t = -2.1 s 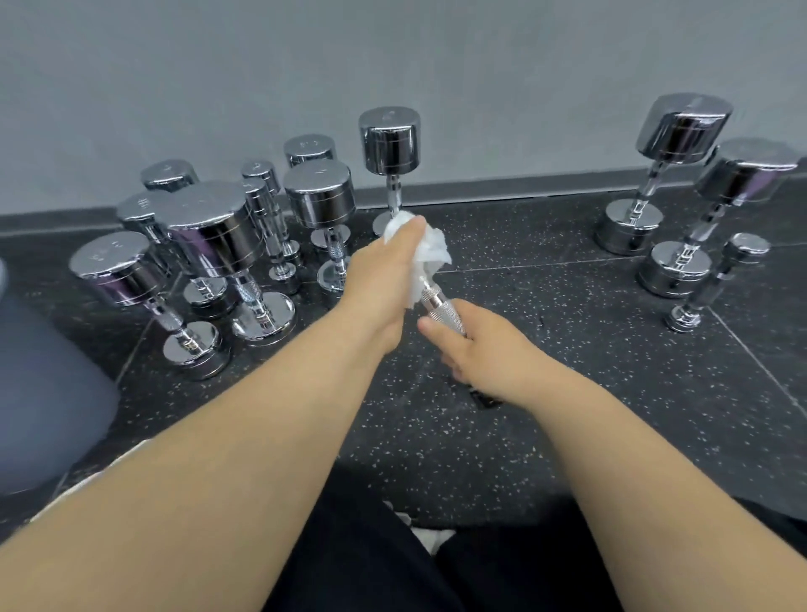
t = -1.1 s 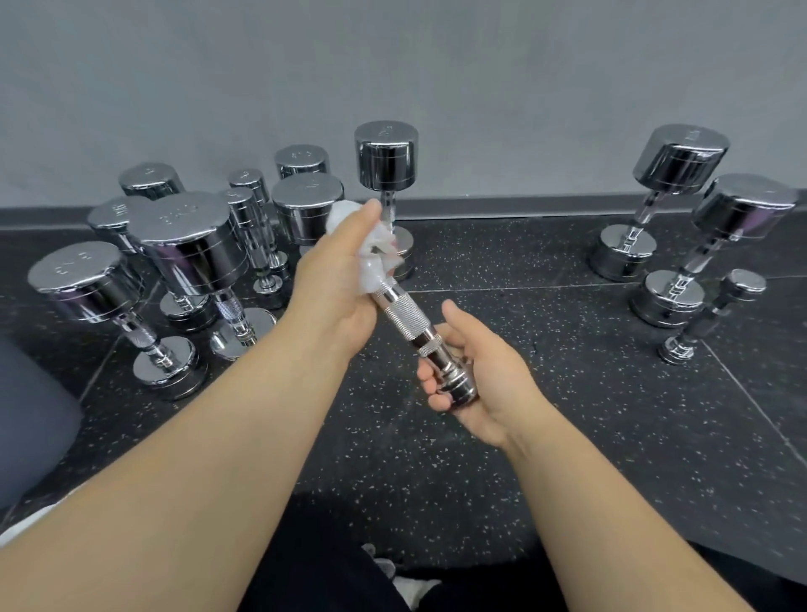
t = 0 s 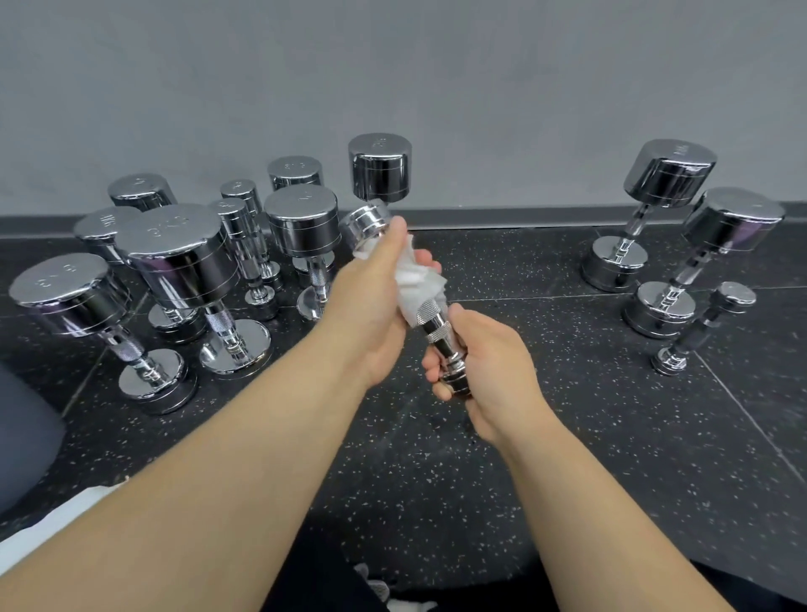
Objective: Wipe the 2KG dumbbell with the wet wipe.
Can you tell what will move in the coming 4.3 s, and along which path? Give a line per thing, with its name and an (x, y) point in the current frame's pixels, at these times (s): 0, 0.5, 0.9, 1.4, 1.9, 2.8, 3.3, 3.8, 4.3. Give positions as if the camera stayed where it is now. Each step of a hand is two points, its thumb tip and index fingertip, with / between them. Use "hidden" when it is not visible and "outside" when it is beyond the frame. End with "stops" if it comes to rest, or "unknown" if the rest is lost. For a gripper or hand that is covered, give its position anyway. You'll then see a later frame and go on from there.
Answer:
small chrome dumbbell: (415, 300) (403, 305) (407, 298) (447, 323) (527, 334) (504, 339) (503, 356) (537, 327) (490, 317)
white wet wipe: (416, 280) (408, 295) (384, 273) (456, 310) (485, 355) (495, 363) (495, 383) (497, 329) (470, 301)
left hand: (409, 220)/(422, 245) (435, 248)/(440, 272) (428, 247)/(438, 258) (488, 322)/(479, 330) (537, 366)/(513, 387) (502, 376)/(502, 374) (526, 404)/(490, 411) (502, 359)/(486, 381) (446, 328)/(423, 336)
right hand: (448, 308)/(428, 332) (457, 313)/(443, 327) (458, 322)/(451, 329) (488, 213)/(478, 215) (539, 244)/(564, 226) (522, 267)/(558, 243) (530, 270)/(554, 241) (589, 268)/(615, 252) (537, 296)/(531, 296)

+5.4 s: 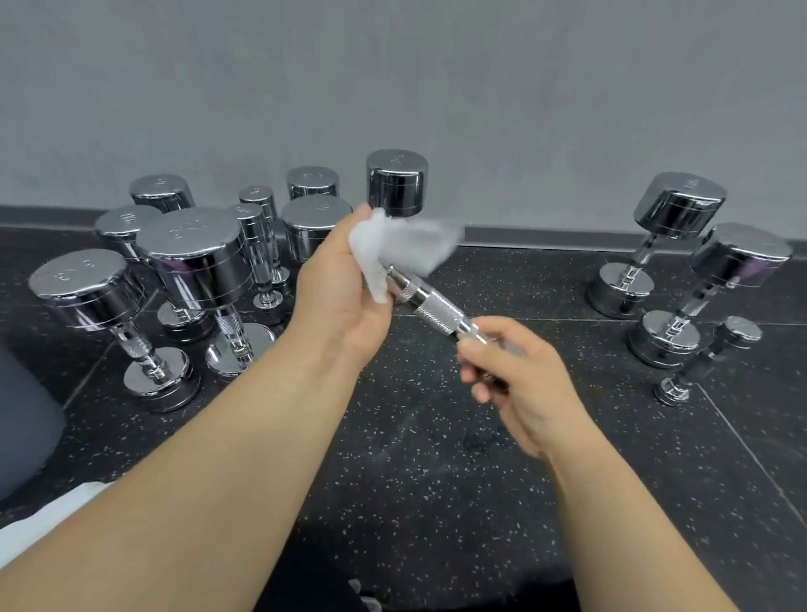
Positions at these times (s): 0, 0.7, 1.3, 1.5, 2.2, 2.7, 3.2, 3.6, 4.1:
small chrome dumbbell: (441, 313) (431, 320) (469, 338) (469, 329) (462, 307) (426, 318) (395, 307) (400, 329) (414, 337)
white wet wipe: (397, 247) (406, 267) (413, 283) (419, 268) (412, 299) (393, 273) (401, 280) (365, 275) (369, 306)
left hand: (378, 213)/(385, 216) (382, 200)/(398, 238) (396, 231)/(430, 267) (393, 225)/(425, 221) (384, 205)/(413, 232) (374, 206)/(391, 238) (404, 222)/(403, 242) (342, 186)/(353, 216) (372, 233)/(380, 262)
right hand: (453, 352)/(459, 335) (440, 353)/(434, 370) (477, 377)/(473, 392) (476, 366)/(467, 381) (466, 338)/(478, 338) (437, 353)/(452, 373) (401, 345)/(410, 371) (407, 368)/(405, 390) (422, 370)/(439, 391)

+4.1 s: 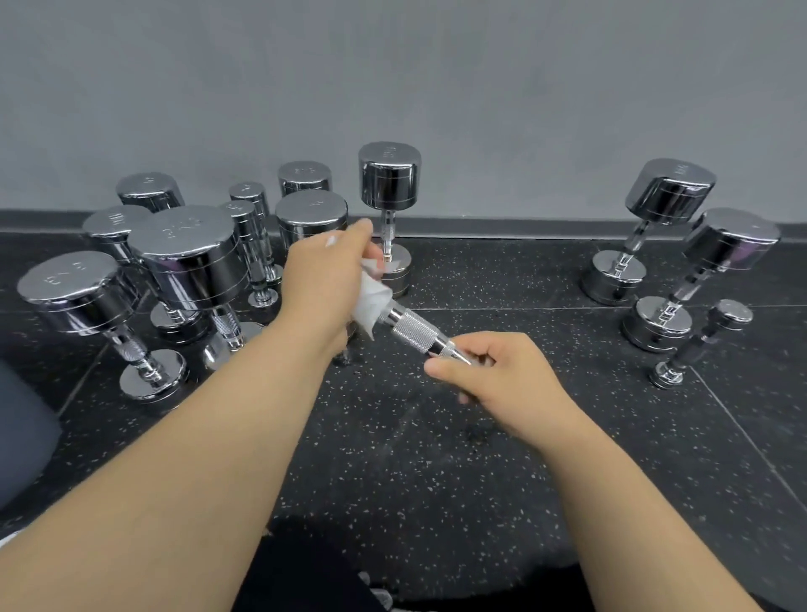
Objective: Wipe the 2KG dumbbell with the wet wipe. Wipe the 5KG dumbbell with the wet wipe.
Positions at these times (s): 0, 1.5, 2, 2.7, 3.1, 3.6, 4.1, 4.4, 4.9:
small chrome dumbbell: (414, 331) (729, 379) (720, 381) stops
white wet wipe: (369, 300) (723, 382) (590, 347) (324, 267) (323, 277) hidden hidden hidden (462, 303)
chrome 7KG dumbbell: (319, 255) (319, 255) (319, 255) (325, 270) (323, 273) (371, 341) (443, 373) (480, 400) (453, 382)
left hand: (369, 227)/(379, 256) (747, 369)/(747, 355) (583, 331)/(592, 316) (275, 217)/(302, 231) (319, 212)/(324, 234) (346, 292)/(365, 297) (451, 293)/(451, 337) (491, 307)/(469, 343) (435, 308)/(471, 280)
right hand: (425, 362)/(442, 383) (710, 395)/(695, 372) (662, 445)/(676, 460) (337, 193)/(338, 235) (324, 204)/(325, 235) (407, 290)/(376, 305) (490, 310)/(458, 329) (535, 324)/(501, 347) (481, 291)/(467, 248)

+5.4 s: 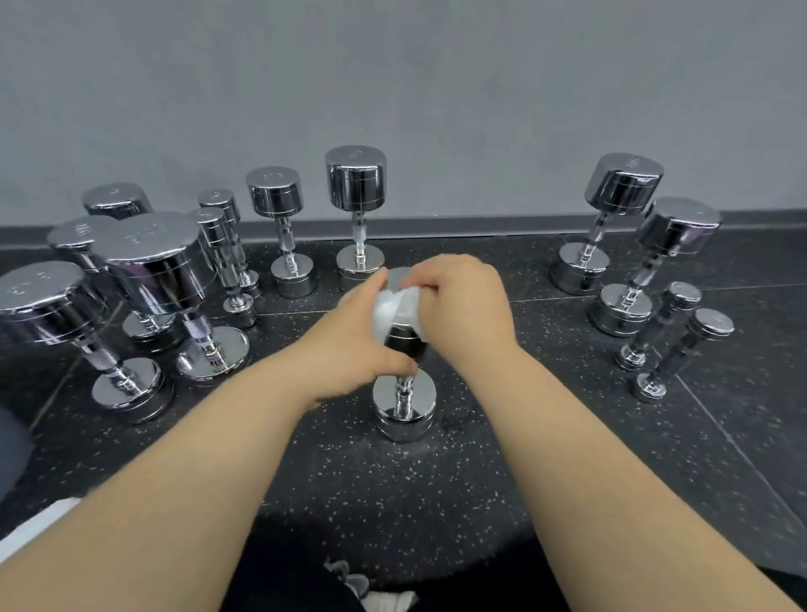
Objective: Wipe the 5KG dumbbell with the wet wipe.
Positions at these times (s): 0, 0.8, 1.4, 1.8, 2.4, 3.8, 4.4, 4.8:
white wet wipe: (397, 309) (411, 274) (409, 283) (403, 281) (439, 275) (444, 355) (422, 371) (418, 345)
left hand: (425, 375)/(392, 261) (382, 322)/(379, 244) (400, 366)/(388, 279) (398, 363)/(395, 285) (399, 363)/(403, 285) (402, 366)/(405, 294) (367, 363)/(370, 347) (414, 357)/(413, 361)
right hand: (432, 291)/(398, 282) (427, 287)/(421, 272) (430, 284)/(409, 261) (427, 294)/(397, 287) (453, 290)/(432, 306) (438, 354)/(444, 341) (416, 376)/(421, 362) (411, 355)/(414, 350)

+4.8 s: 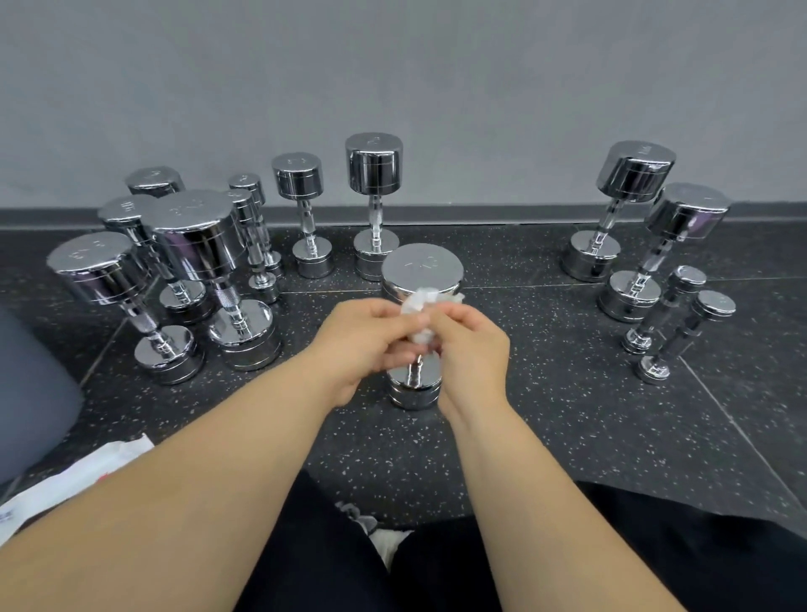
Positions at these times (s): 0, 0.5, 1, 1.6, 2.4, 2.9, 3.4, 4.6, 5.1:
white wet wipe: (426, 310) (406, 317) (390, 295) (395, 306) (395, 252) (382, 275) (400, 243) (439, 233) (467, 294)
left hand: (422, 321)/(421, 325) (397, 331)/(395, 319) (404, 325)/(414, 297) (380, 311)/(387, 302) (371, 269)/(397, 273) (373, 286)/(395, 291) (397, 254)/(412, 259) (383, 249)/(398, 268) (381, 252)/(401, 267)
right hand: (420, 319)/(423, 314) (409, 333)/(413, 330) (439, 310)/(431, 310) (461, 302)/(450, 289) (457, 291)/(431, 289) (458, 288)/(439, 280) (412, 220)/(406, 232) (467, 241)/(447, 244) (457, 311)/(445, 300)

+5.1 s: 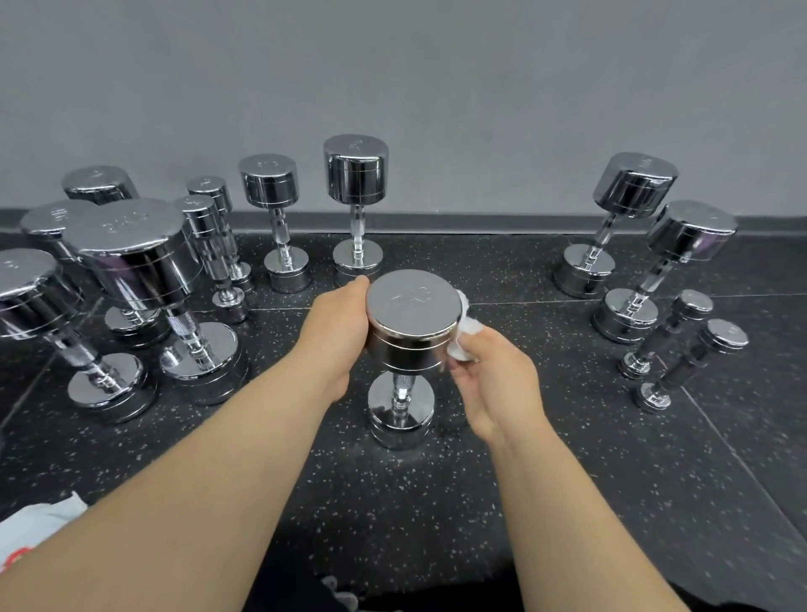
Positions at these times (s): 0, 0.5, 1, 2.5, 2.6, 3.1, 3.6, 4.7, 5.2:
white wet wipe: (463, 328) (460, 290) (455, 339) (396, 367) (370, 353) (371, 353) (362, 314) hidden (451, 301)
left hand: (363, 278)/(387, 296) (363, 280)/(387, 298) (360, 280)/(386, 298) (386, 377)/(393, 373) (378, 370)/(388, 358) (377, 363)/(387, 342) (366, 318)/(382, 313) (376, 302)/(393, 302) (365, 302)/(377, 309)
right hand: (451, 347)/(437, 335) (454, 297)/(431, 301) (450, 347)/(432, 333) (408, 390)/(414, 369) (429, 390)/(426, 361) (455, 369)/(445, 359) (455, 326)/(450, 316) (436, 332)/(424, 327) (444, 314)/(434, 306)

